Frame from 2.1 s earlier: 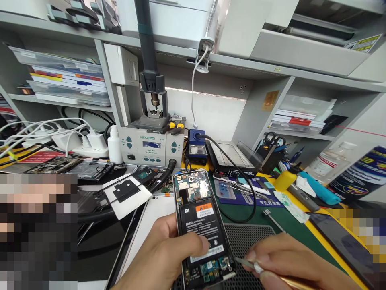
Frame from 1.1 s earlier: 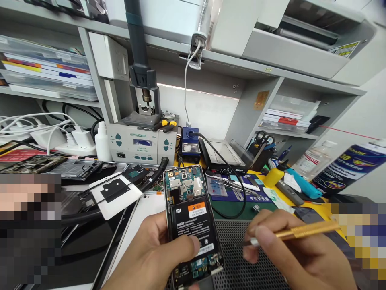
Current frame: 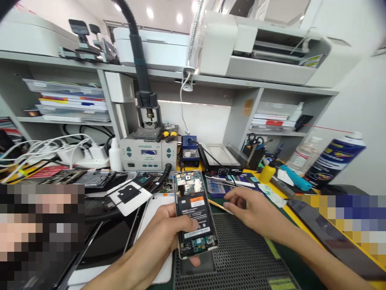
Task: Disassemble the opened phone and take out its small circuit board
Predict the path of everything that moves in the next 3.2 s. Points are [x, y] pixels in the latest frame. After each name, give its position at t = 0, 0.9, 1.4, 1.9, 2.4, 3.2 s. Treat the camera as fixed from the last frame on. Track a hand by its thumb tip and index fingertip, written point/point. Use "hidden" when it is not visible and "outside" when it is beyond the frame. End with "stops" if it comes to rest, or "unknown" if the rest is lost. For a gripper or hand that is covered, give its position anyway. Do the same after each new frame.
opened phone with black battery: [195, 213] [220, 239] [215, 239] [208, 242] [216, 258] [226, 256]
gray precision screwdriver: hidden hidden [261, 207] [253, 202] [246, 204] [248, 205]
left hand: [202, 223]/[207, 212] [235, 260]/[229, 235] [228, 254]/[212, 231] [214, 251]/[211, 244] [214, 257]/outside [227, 267]/[209, 281]

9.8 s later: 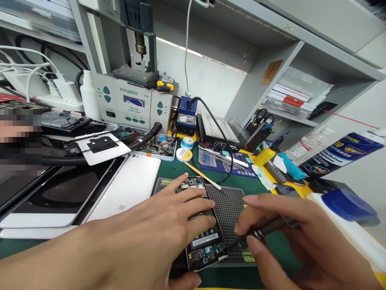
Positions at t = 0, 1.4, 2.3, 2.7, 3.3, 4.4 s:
gray precision screwdriver: [261, 232] [268, 213] [262, 191] [265, 180] [259, 182] [255, 196]
left hand: [200, 277]/[214, 233] [210, 264]/[217, 235] [199, 206]/[199, 218] [171, 170]/[169, 180] [167, 170]/[165, 180] [160, 176]/[172, 182]
right hand: [260, 234]/[246, 202] [260, 208]/[263, 181] [262, 178]/[263, 163] [267, 166]/[268, 156] [259, 169]/[263, 157] [248, 190]/[252, 169]

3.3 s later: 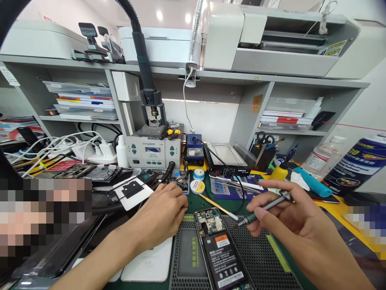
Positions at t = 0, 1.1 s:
gray precision screwdriver: [262, 211] [262, 225]
left hand: [185, 206]/[184, 216] [179, 212]/[190, 216]
right hand: [257, 199]/[261, 186] [255, 220]/[254, 199]

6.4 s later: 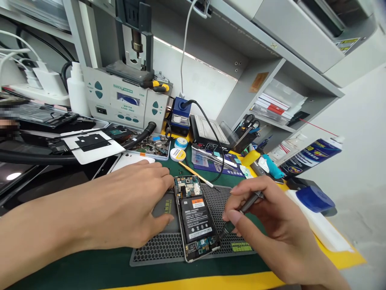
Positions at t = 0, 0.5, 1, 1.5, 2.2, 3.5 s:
gray precision screwdriver: [242, 212] [244, 216] [248, 225] [246, 225] [242, 195] [243, 175]
right hand: [234, 208]/[234, 197] [238, 224]/[233, 203] [241, 235]/[240, 212] [239, 235]/[238, 205] [236, 186]/[243, 168] [240, 165]/[240, 156]

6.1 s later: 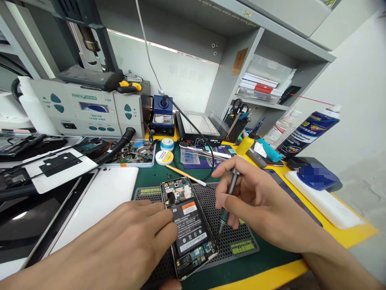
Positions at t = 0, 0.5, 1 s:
gray precision screwdriver: [228, 201] [253, 198] [241, 200]
right hand: [219, 196]/[217, 179] [240, 181]/[222, 172] [228, 169]/[226, 170]

